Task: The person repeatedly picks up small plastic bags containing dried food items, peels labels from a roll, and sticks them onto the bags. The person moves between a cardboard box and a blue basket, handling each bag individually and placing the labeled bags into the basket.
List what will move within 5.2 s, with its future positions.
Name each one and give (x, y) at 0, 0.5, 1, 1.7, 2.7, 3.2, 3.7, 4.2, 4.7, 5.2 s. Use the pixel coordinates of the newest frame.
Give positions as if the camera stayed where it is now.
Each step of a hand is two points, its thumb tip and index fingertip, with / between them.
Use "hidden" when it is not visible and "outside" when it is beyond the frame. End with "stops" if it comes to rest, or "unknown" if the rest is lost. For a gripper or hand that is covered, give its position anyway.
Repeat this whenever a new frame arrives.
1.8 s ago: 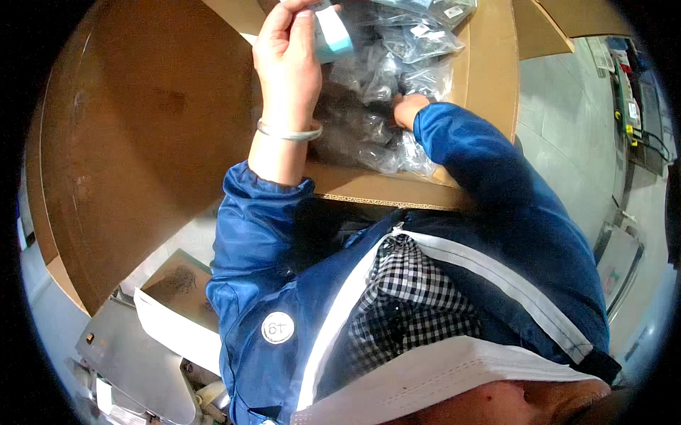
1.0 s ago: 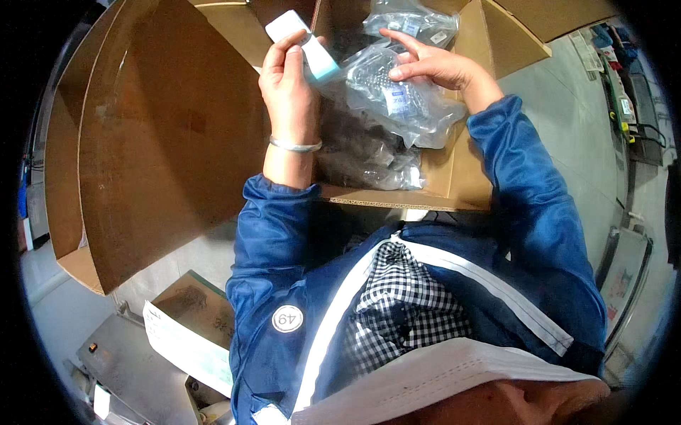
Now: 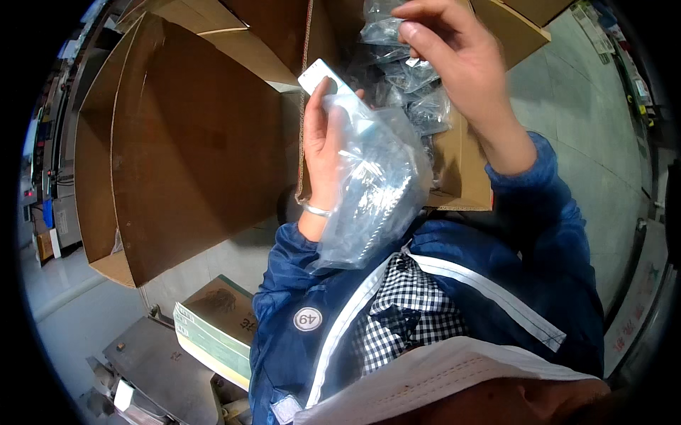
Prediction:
blue-backed label strip: (335, 93) (329, 110) (360, 125) (327, 103) (244, 109) (269, 106) (260, 103) (252, 97) (319, 83) (334, 112)
clear bag of dried food: (372, 186) (369, 195) (367, 189) (338, 179) (407, 49) (389, 38) (378, 38) stops
clear bag of dried food: hidden hidden hidden hidden hidden hidden (355, 101) (375, 84) (349, 210) (350, 207)
small white label: hidden hidden hidden (371, 225) (389, 51) (403, 29) (412, 16) stops
left hand: (341, 109)/(333, 83) (329, 118)/(304, 92) (351, 123)/(349, 100) (322, 117)/(339, 106) (248, 115)/(236, 96) (272, 112)/(266, 94) (273, 116)/(268, 97) (257, 104)/(250, 88) (320, 94)/(291, 54) (313, 98)/(311, 70)
right hand: (404, 43)/(387, 22) (359, 121)/(346, 96) (367, 96)/(361, 91) (384, 225)/(382, 218) (393, 43)/outside (401, 12)/(395, 7) (344, 124)/(334, 100) (384, 92)/(341, 66) (359, 205)/(326, 166) (348, 110)/(336, 94)

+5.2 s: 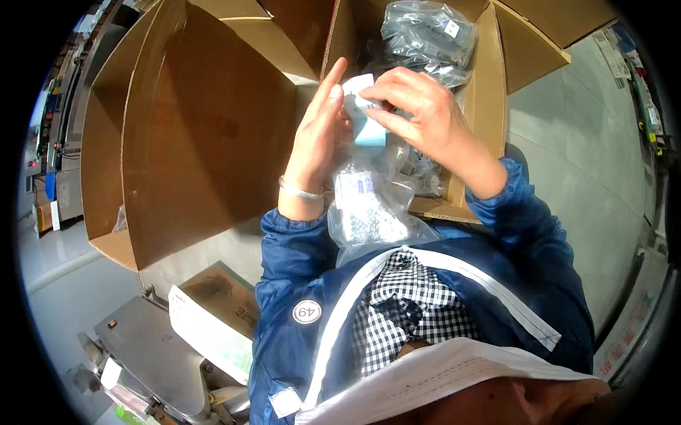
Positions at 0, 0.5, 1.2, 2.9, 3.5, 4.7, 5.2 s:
blue-backed label strip: (364, 110) (356, 106) (361, 113) (298, 112) (297, 110) (321, 113) (318, 111)
clear bag of dried food: (370, 207) (376, 205) (371, 208) (431, 40) stops
clear bag of dried food: hidden hidden hidden (386, 108) (394, 74) (342, 205) (337, 203)
small white label: hidden hidden (374, 217) (451, 34) stops
left hand: (345, 94)/(345, 65) (340, 95)/(344, 63) (345, 89)/(353, 64) (287, 115)/(259, 95) (292, 114)/(263, 91) (306, 107)/(282, 63) (305, 110)/(281, 67)
right hand: (379, 111)/(369, 94) (378, 134)/(370, 126) (375, 221)/(371, 192) (401, 117)/(386, 105) (404, 51)/(406, 43) (351, 121)/(343, 93) (333, 121)/(319, 88)

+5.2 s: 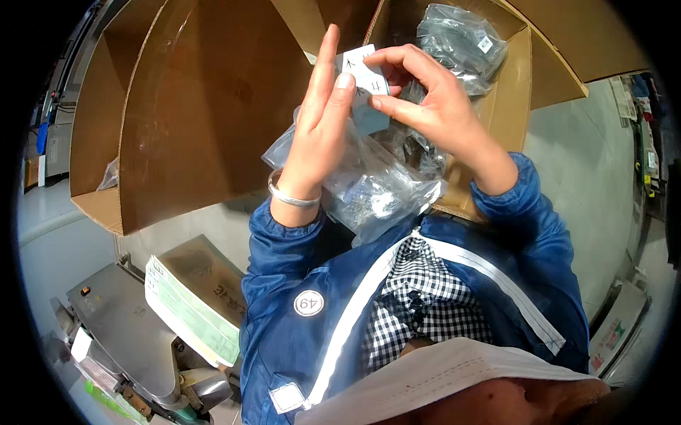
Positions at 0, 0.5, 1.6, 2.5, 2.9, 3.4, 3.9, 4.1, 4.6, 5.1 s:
blue-backed label strip: (365, 87) (369, 97) (369, 93) (362, 83) (337, 79) (231, 122) (351, 117) stops
clear bag of dried food: (367, 186) (372, 198) (368, 219) (363, 206) (396, 186) (502, 128) (423, 63) (406, 60) (440, 65) (414, 36)
small white label: hidden hidden (371, 88) (372, 197) (377, 196) (441, 138) (414, 73) (416, 77) (420, 85) hidden
left hand: (355, 82)/(332, 34) (346, 69)/(363, 75) (351, 70)/(363, 77) (332, 58)/(347, 62) (291, 65)/(311, 63) (183, 142)/(186, 114) (325, 112)/(336, 123) stops
right hand: (377, 101)/(371, 64) (380, 100)/(372, 65) (387, 105)/(392, 97) (375, 187)/(375, 168) (371, 195)/(377, 118) (435, 138)/(442, 62) (422, 59)/(416, 46) (391, 96)/(387, 82) (445, 37)/(436, 39) outside

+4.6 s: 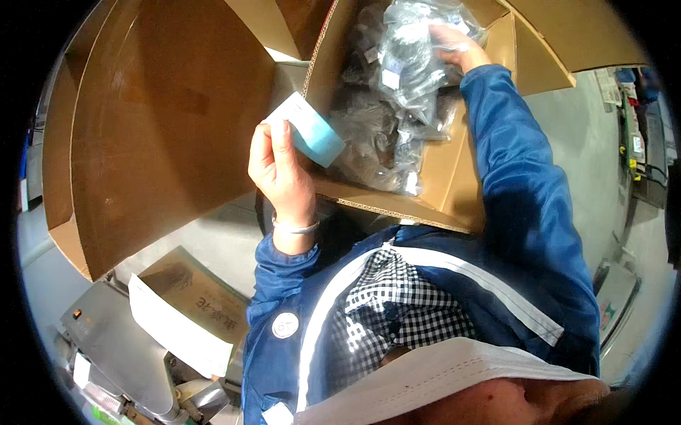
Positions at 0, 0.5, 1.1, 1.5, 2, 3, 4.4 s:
blue-backed label strip: (306, 129) (304, 130) (299, 131) (271, 138) (289, 115) (337, 139) (208, 111)
clear bag of dried food: (410, 58) (381, 26) (368, 3) stops
clear bag of dried food: hidden hidden (365, 141) (403, 89) (311, 196) (295, 190) (309, 196)
small white label: hidden hidden hidden hidden hidden (309, 95) (308, 189)
left hand: (279, 125)/(293, 134) (275, 126)/(289, 136) (264, 130)/(277, 136) (220, 134)/(233, 113) (226, 84)/(253, 81) (318, 112)/(341, 101) (178, 141)/(189, 97)
right hand: (419, 25)/(408, 27) outside (355, 132)/(356, 128) (469, 63)/(446, 50) (388, 187)/(371, 163) (341, 100)/(334, 68) (322, 173)/(291, 127)

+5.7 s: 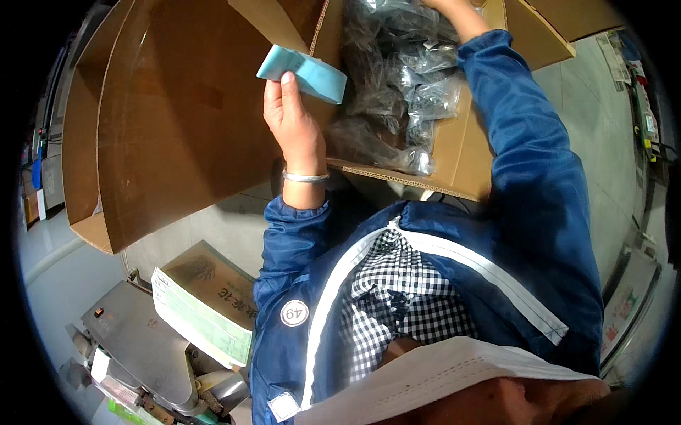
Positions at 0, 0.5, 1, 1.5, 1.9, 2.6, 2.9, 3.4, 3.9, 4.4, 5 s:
blue-backed label strip: (303, 74) (333, 79) (348, 81) (285, 70) (278, 77) (104, 126) (266, 22) (283, 46) (286, 50) (292, 78) (317, 76)
clear bag of dried food: (399, 13) (368, 3) stops
clear bag of dried food: (367, 140) (367, 140) (367, 140) (367, 140) (357, 142) (368, 208) (313, 143) (241, 242) (259, 231) (250, 222) (251, 258)
small white label: hidden hidden hidden hidden hidden hidden hidden (306, 70) (307, 66) (356, 196) (345, 216)
left hand: (286, 75)/(293, 63) (316, 71)/(319, 52) (319, 73)/(347, 78) (281, 79)/(284, 79) (272, 89)/(279, 86) (86, 148)/(90, 142) (248, 28)/(257, 31) (273, 40)/(285, 39) (279, 44)/(291, 43) (263, 54)/(298, 48) (293, 34)/(317, 23)
right hand: outside (336, 69)/(329, 50) (380, 108)/(366, 104) (370, 91)/(371, 83) (369, 160)/(371, 148) (433, 158)/(394, 153) (322, 211)/(315, 208) (319, 72)/(307, 46) (325, 74)/(323, 61) (374, 197)/(368, 178) (354, 216)/(356, 201)

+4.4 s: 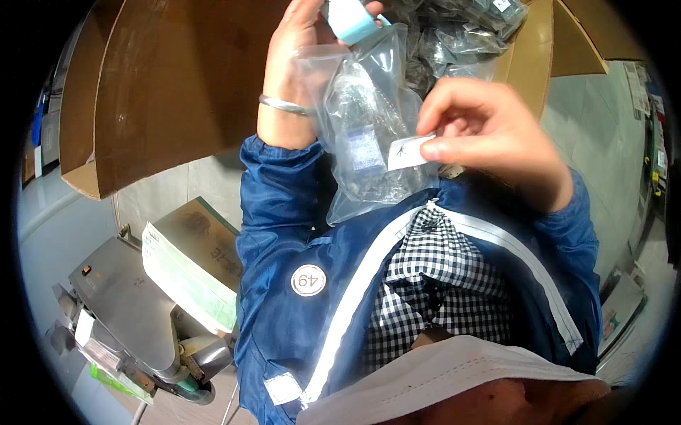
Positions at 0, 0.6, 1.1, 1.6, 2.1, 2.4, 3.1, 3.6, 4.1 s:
blue-backed label strip: (351, 18) (379, 22) (374, 18) (343, 19) (345, 21) (359, 14) outside outside outside
clear bag of dried food: (364, 125) (377, 143) (374, 134) (386, 128) (364, 137) (371, 127) (438, 106) outside (487, 13)
small white label: (410, 152) (385, 175) (385, 170) (392, 160) (376, 178) (384, 166) (439, 119) (519, 6) hidden
right hand: (432, 156)/(425, 136) (395, 176)/(398, 161) (391, 169)/(401, 144) (395, 163)/(398, 131) (399, 176)/(397, 108) (383, 172)/(411, 76) (437, 100)/(438, 40) unknown

